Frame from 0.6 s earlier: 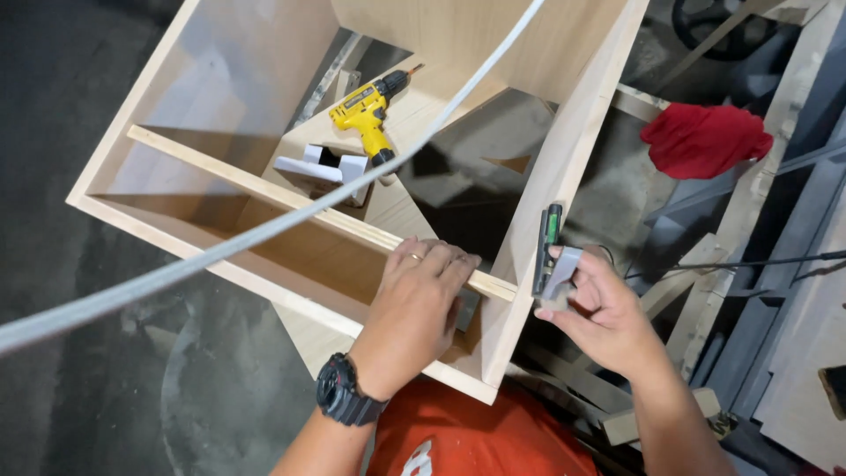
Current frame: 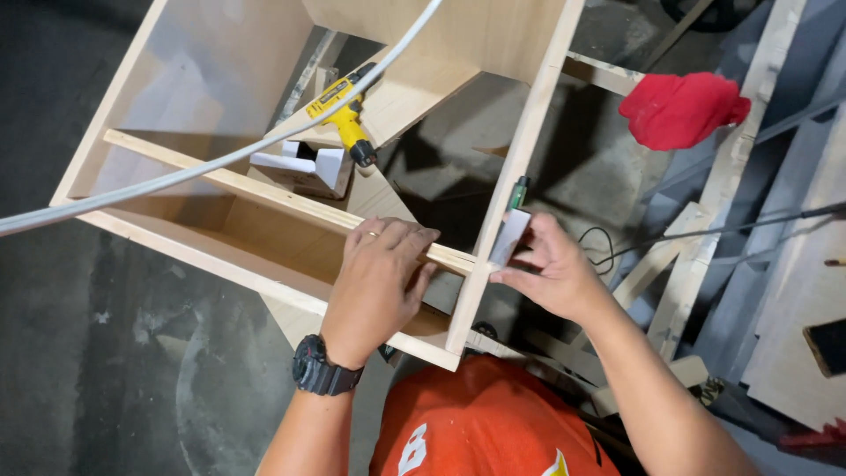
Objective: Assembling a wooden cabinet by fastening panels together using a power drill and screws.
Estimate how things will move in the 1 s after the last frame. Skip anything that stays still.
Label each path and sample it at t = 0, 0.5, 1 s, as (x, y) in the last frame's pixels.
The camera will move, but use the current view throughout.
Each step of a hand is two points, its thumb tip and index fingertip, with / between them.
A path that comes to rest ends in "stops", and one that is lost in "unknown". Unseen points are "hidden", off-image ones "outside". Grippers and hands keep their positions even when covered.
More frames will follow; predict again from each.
metal square with black handle and green level: (512, 227) (497, 219) (495, 218)
right hand: (499, 274)/(509, 227) (492, 265)/(512, 208) (493, 267)/(518, 200)

